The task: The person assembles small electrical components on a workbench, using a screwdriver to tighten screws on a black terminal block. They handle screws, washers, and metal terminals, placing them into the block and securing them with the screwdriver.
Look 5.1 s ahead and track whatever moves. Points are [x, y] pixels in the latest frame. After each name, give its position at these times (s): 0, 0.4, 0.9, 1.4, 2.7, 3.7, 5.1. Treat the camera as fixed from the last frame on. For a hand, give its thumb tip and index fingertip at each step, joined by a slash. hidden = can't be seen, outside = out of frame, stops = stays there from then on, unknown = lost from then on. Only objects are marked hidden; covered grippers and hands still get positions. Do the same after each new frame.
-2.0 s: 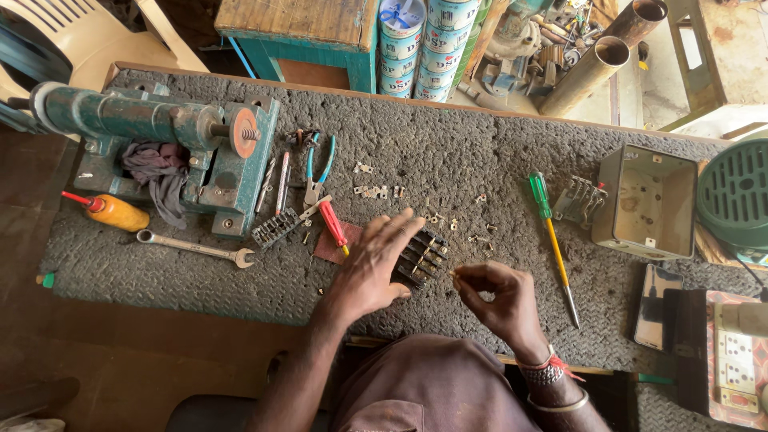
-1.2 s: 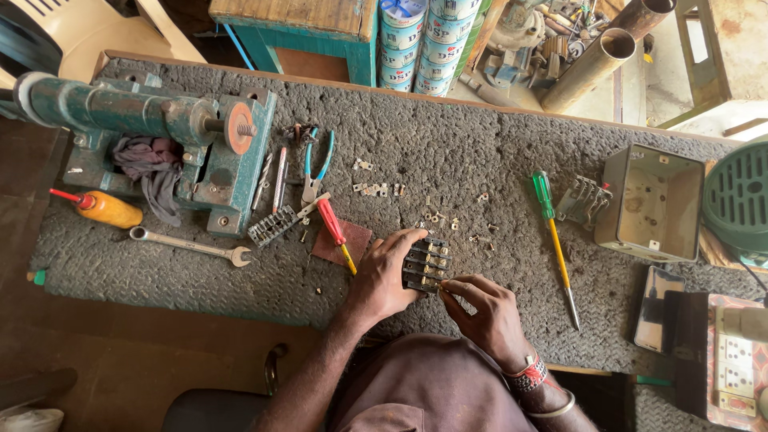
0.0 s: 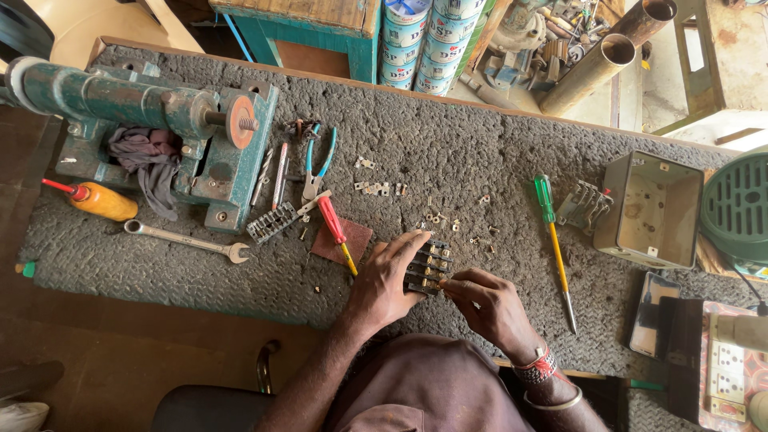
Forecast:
green-handled screwdriver: [556, 244] [556, 244] [556, 244] [558, 231] [547, 323] [525, 342] [508, 316]
left hand: [426, 294]/[422, 230] [442, 297]/[436, 282] [439, 294]/[432, 288] [439, 293]/[432, 287] [437, 293]/[431, 286] [438, 292]/[432, 283] [439, 290]/[433, 280]
right hand: [450, 296]/[441, 283] [459, 301]/[442, 286] [537, 257]/[542, 247] [558, 252]/[558, 243] [486, 305]/[498, 295] [471, 316]/[481, 302] [470, 302]/[461, 294]

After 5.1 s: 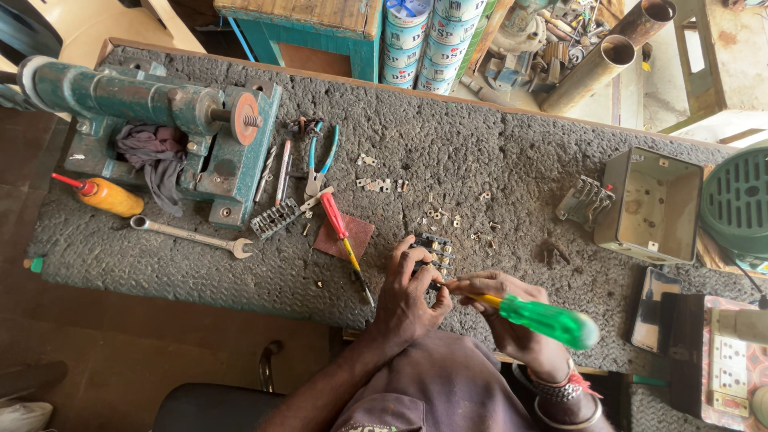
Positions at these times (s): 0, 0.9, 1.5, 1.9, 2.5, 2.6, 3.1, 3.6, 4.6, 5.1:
green-handled screwdriver: [509, 308] [512, 283] [523, 288] [511, 293] [512, 292] [513, 286] [513, 283] [503, 276] [563, 264] [565, 269]
black terminal block: [432, 260] [431, 254] [438, 267] [442, 270] [442, 271] [443, 270] [440, 267] [436, 261] [426, 275] [440, 284]
left hand: [441, 288]/[434, 278] [467, 285]/[463, 281] [475, 287]/[487, 241] [482, 300]/[487, 225] [480, 293]/[489, 216] [478, 291]/[489, 215] [474, 289]/[481, 215] [464, 284]/[464, 205] [411, 304]/[441, 247] [423, 309]/[466, 263]
right hand: [471, 298]/[462, 289] [481, 302]/[480, 273] [469, 300]/[471, 274] [462, 302]/[483, 274] [471, 310]/[485, 275] [483, 306]/[480, 279] [479, 299]/[481, 278] [478, 288]/[485, 264] [558, 272]/[564, 262] [515, 252]/[523, 242]

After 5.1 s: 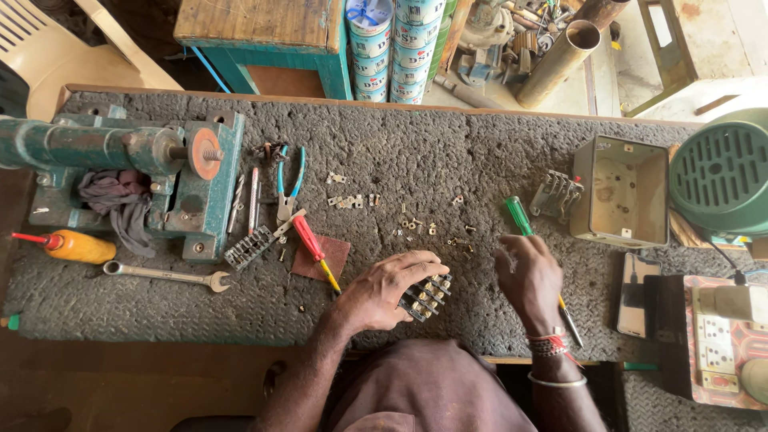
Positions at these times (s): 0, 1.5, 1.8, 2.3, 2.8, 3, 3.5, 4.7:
small brass screw: hidden hidden [431, 225] [433, 224] [431, 231] [432, 236] [431, 242] [433, 256]
small metal washer: hidden [410, 216] [417, 222] [428, 226] [426, 235] [428, 241] [426, 246] [431, 257]
left hand: [411, 318]/[447, 268] [410, 210]/[408, 206] [414, 208]/[415, 207] [426, 226]/[424, 223] [427, 233]/[418, 234] [426, 235]/[417, 242] [430, 246]/[416, 250] [426, 257]/[426, 259]
right hand: [497, 250]/[504, 240] [435, 225]/[436, 224] [435, 222]/[434, 219] [439, 227]/[437, 216] [437, 238]/[435, 226] [439, 240]/[435, 232] [437, 249]/[431, 238] [438, 269]/[434, 255]

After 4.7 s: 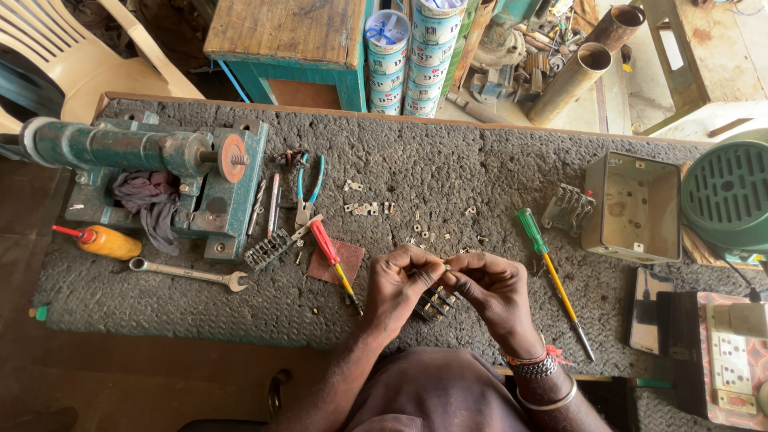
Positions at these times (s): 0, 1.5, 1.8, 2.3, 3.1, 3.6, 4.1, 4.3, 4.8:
black terminal block: [436, 294] [437, 260] [437, 257] [439, 268] [435, 274] stops
small brass screw: [446, 265] [469, 247] [478, 240] [464, 282] [480, 293] [487, 281] [463, 251] stops
flat metal terminal plate: hidden hidden hidden hidden hidden [433, 238] [455, 249] [453, 255] [456, 257]
left hand: [439, 266]/[438, 268] [455, 329]/[421, 286] [442, 300]/[429, 287] [433, 298]/[415, 284] [379, 202]/[378, 195] [428, 241]/[429, 235] [447, 249]/[445, 243] [435, 251]/[432, 237] [437, 254]/[439, 246]
right hand: [451, 278]/[447, 265] [475, 256]/[474, 250] [488, 245]/[488, 241] [468, 288]/[468, 282] [481, 298]/[479, 288] [487, 283]/[486, 278] [465, 251]/[459, 251] [466, 256]/[461, 259] [464, 258]/[463, 261]

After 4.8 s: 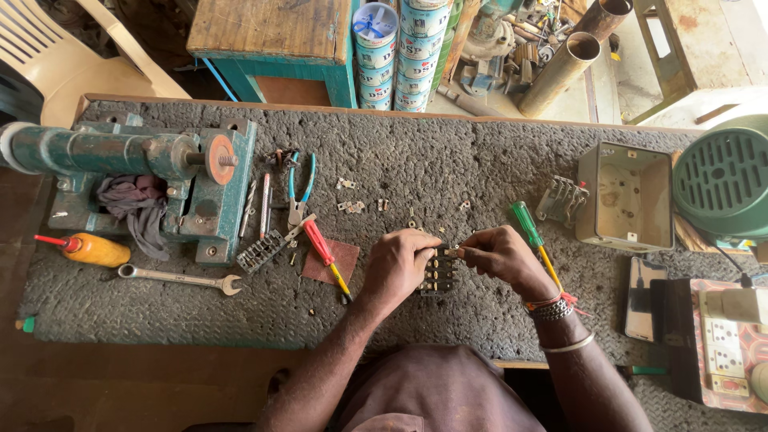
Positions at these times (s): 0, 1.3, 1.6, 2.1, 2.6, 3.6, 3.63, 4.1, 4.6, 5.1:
green-handled screwdriver: [551, 268] [551, 268] [551, 268] [551, 268] [551, 268] [549, 265] [552, 265] [556, 274] [521, 291] [617, 271]
small brass screw: [457, 250] [459, 249] [467, 244] [463, 241] [455, 242] [452, 240] [452, 239] [454, 238] [450, 235] [457, 245]
flat metal terminal plate: [452, 252] [456, 252] [461, 244] [460, 242] [454, 244] [451, 241] [450, 240] [452, 239] [449, 236] [456, 246]
left hand: [433, 249]/[435, 241] [433, 247]/[435, 240] [448, 244]/[451, 232] [457, 252]/[457, 237] [455, 251]/[450, 239] [455, 245]/[455, 234] [455, 245]/[454, 234] [459, 246]/[456, 231] [456, 240]/[456, 226] [460, 249]/[458, 239]
right hand: [461, 253]/[459, 255] [460, 250]/[460, 249] [474, 247]/[470, 240] [470, 238]/[467, 235] [509, 231]/[511, 223] [548, 276]/[552, 245] [549, 274]/[553, 241] [575, 249]/[558, 226] [529, 295]/[506, 271] [608, 266]/outside

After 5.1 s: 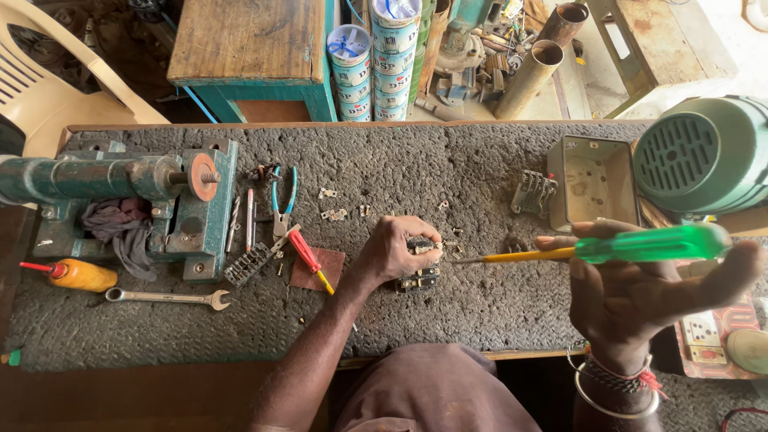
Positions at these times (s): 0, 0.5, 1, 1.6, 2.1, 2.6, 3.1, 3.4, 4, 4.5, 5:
green-handled screwdriver: [581, 251] [555, 239] [550, 241] [505, 215] [517, 209] [499, 253] [476, 252] stops
left hand: [442, 249]/[439, 240] [444, 255]/[443, 242] [444, 255]/[443, 245] [443, 253]/[442, 242] [446, 251]/[443, 239] [441, 245]/[443, 236] [446, 252]/[446, 241] [438, 252]/[442, 241] [440, 255]/[444, 235] [426, 253]/[433, 236] [430, 245]/[437, 234]
right hand: [576, 248]/[713, 254] [557, 240]/[678, 245] [551, 240]/[664, 238] [500, 220]/[573, 183] [523, 205]/[606, 178] [478, 245]/[482, 207] [449, 254]/[450, 245] stops

